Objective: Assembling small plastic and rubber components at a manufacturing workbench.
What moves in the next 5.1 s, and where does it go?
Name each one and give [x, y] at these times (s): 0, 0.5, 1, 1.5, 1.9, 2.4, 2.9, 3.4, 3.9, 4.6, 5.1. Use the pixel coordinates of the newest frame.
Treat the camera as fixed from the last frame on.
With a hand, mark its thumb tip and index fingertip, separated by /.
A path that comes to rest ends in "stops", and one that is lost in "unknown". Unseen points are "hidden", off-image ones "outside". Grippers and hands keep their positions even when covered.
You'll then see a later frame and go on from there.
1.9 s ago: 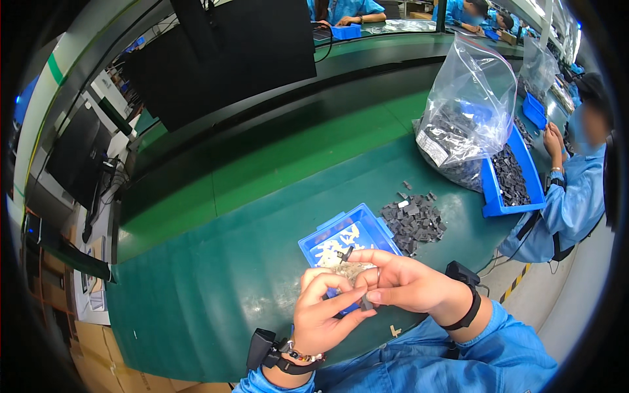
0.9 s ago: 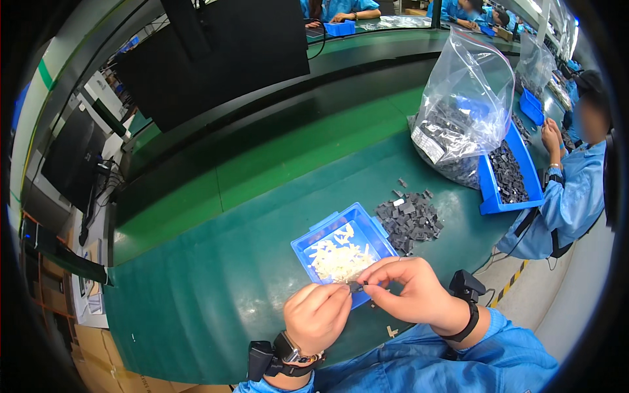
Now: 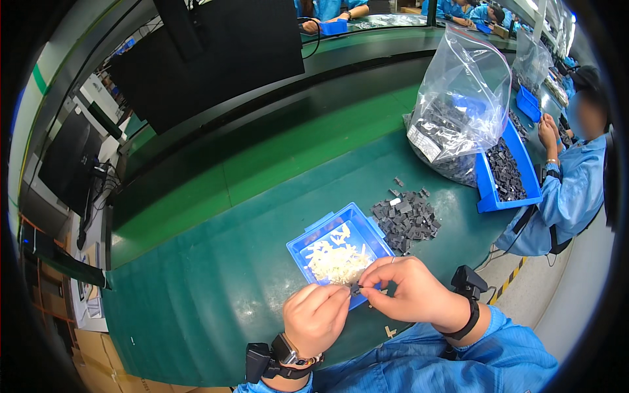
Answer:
dark gray plastic piece: [355, 290] [357, 303] [354, 309] [354, 316] hidden hidden hidden hidden hidden hidden hidden
cream backing paper strip: [390, 332] [390, 332] [390, 332] [390, 332] [390, 332] [390, 332] [388, 337] [351, 296] [341, 290] [346, 292] [346, 287]
left hand: [344, 296]/[345, 293] [345, 302]/[346, 299] [343, 302]/[343, 303] [346, 307]/[343, 311] [356, 311]/[353, 313] [342, 294]/[338, 295] [350, 298]/[344, 299] [363, 309]/[353, 301] [352, 297]/[347, 291] [348, 296]/[346, 298] [344, 292]/[346, 293]
right hand: [366, 295]/[365, 292] [366, 299]/[368, 300] [362, 310]/[355, 302] [357, 326]/[351, 309] [442, 247]/[442, 244] [481, 202]/[489, 185] [398, 342]/[392, 338] [370, 301]/[365, 296] [363, 301]/[347, 291] [359, 297]/[355, 290] [366, 297]/[355, 287]

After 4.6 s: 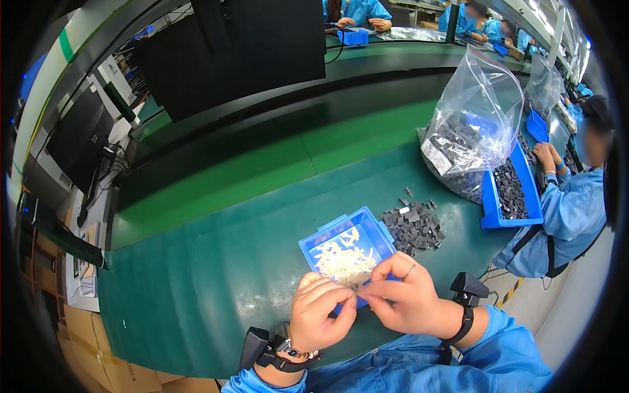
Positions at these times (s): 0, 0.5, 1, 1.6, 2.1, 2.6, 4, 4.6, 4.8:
left hand: [353, 297]/[351, 298] [349, 293]/[352, 294] [342, 286]/[343, 287] [348, 292]/[349, 292] [349, 294]/[352, 289] [346, 292]/[348, 292] [352, 303]/[353, 302] [358, 310]/[359, 299] [353, 301]/[351, 293]
right hand: [365, 298]/[361, 291] [371, 300]/[361, 288] [383, 277]/[377, 271] [369, 289]/[365, 286] [363, 293]/[358, 290] [361, 294]/[359, 292] [366, 303]/[367, 293] [394, 289]/[394, 286] [426, 229]/[428, 212]

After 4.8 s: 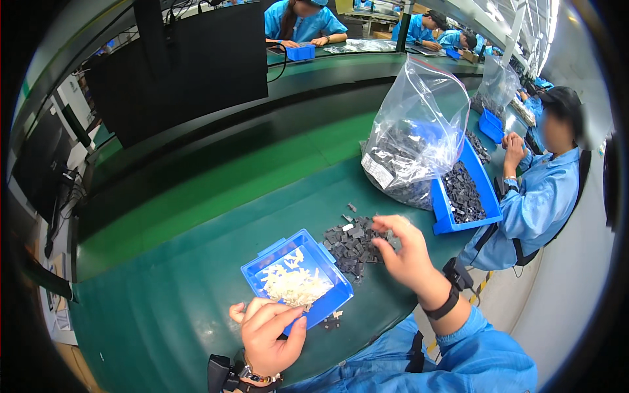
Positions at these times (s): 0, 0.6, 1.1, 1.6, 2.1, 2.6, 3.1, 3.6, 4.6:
dark gray plastic piece: hidden hidden [305, 320] [305, 322] [311, 319] [311, 319] [310, 318] [310, 326] [308, 335]
left hand: [305, 321]/[302, 314] [303, 318]/[304, 313] [312, 329]/[302, 308] [301, 322]/[300, 315] [290, 323]/[301, 315] [292, 323]/[302, 315] unknown
right hand: [374, 243]/[373, 226] [359, 258]/[362, 226] [309, 330]/[315, 324] [312, 330]/[317, 293] [321, 320]/[318, 319] [320, 321]/[317, 318] [318, 323]/[317, 319] [320, 325]/[315, 323] [318, 339]/[311, 329]

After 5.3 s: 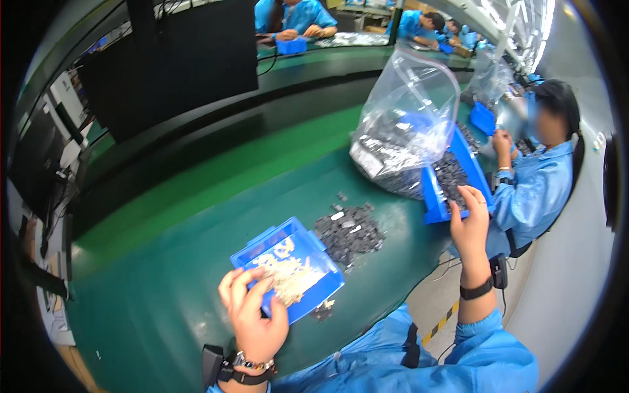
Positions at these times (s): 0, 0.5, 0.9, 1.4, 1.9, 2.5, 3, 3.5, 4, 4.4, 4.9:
cream backing paper strip: hidden hidden [330, 302] [299, 306] [285, 297] [289, 292] stops
left hand: [271, 304]/[271, 282] [254, 298]/[259, 282] [258, 297]/[263, 281] [300, 311]/[295, 306] [289, 307]/[286, 305] [293, 304]/[292, 306] [289, 298]/[285, 300] [283, 295]/[279, 298] [289, 295]/[287, 298] [292, 299]/[285, 292] [290, 301]/[289, 302]
right hand: [454, 203]/[459, 188] [337, 317]/[333, 305] [337, 315]/[341, 310] [312, 307]/[300, 298] [302, 303]/[287, 294] [309, 308]/[297, 298] [313, 287]/[302, 278] [311, 286]/[296, 281] [302, 295]/[298, 292] [297, 298]/[294, 294] [297, 301]/[296, 296]

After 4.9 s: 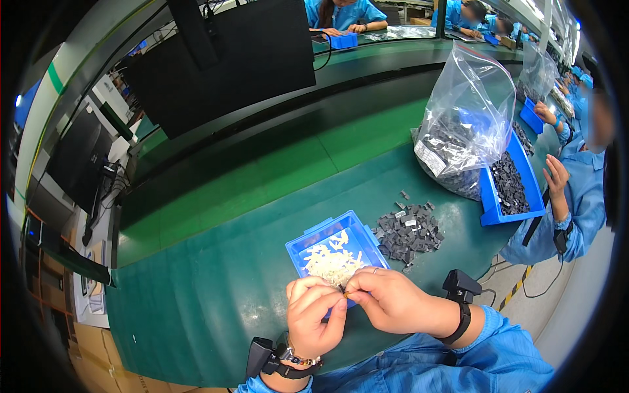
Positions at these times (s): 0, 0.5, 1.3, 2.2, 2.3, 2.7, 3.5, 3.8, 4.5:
black adhesive rubber pad: [342, 288] [341, 289] hidden [360, 296] [358, 302] [371, 313] hidden hidden [362, 266]
left hand: [344, 298]/[342, 299] [343, 299]/[339, 299] [332, 297]/[330, 301] [363, 315]/[356, 301] [359, 319]/[355, 305] [366, 325]/[364, 315] [334, 303]/[337, 295] [327, 297]/[335, 287] [342, 305]/[345, 298]
right hand: [351, 298]/[350, 294] [349, 298]/[349, 295] [368, 290]/[368, 287] [366, 303]/[362, 295] [363, 305]/[363, 301] [376, 310]/[367, 303] [415, 260]/[400, 239] [409, 252]/[392, 230] [358, 311]/[362, 266]

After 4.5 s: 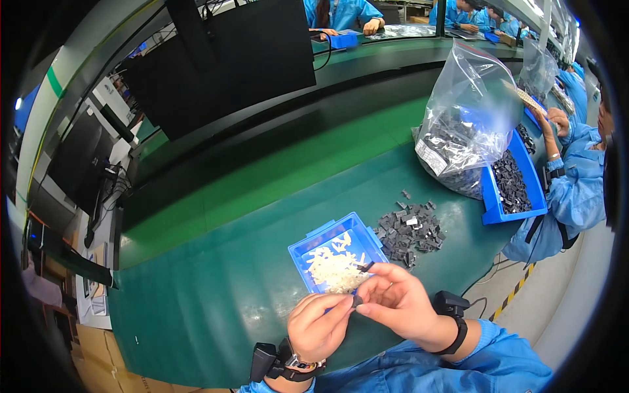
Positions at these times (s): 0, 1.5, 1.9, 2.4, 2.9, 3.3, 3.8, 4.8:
black adhesive rubber pad: [366, 266] [362, 297] hidden hidden hidden hidden hidden hidden
dark gray plastic piece: [357, 302] [359, 301] [361, 308] [357, 317] [356, 317] [359, 315] hidden hidden
left hand: [346, 305]/[349, 299] [343, 303]/[349, 301] [344, 307]/[350, 307] [349, 309]/[350, 304] [348, 307]/[347, 302] [349, 308]/[348, 306] [332, 306]/[329, 303] [314, 297]/[329, 280]
right hand: [362, 311]/[366, 266] [364, 306]/[366, 300] [368, 309]/[370, 300] [363, 325]/[358, 315] [356, 323]/[351, 308] [363, 326]/[355, 307] [476, 225]/[479, 226] [391, 308]/[390, 296]

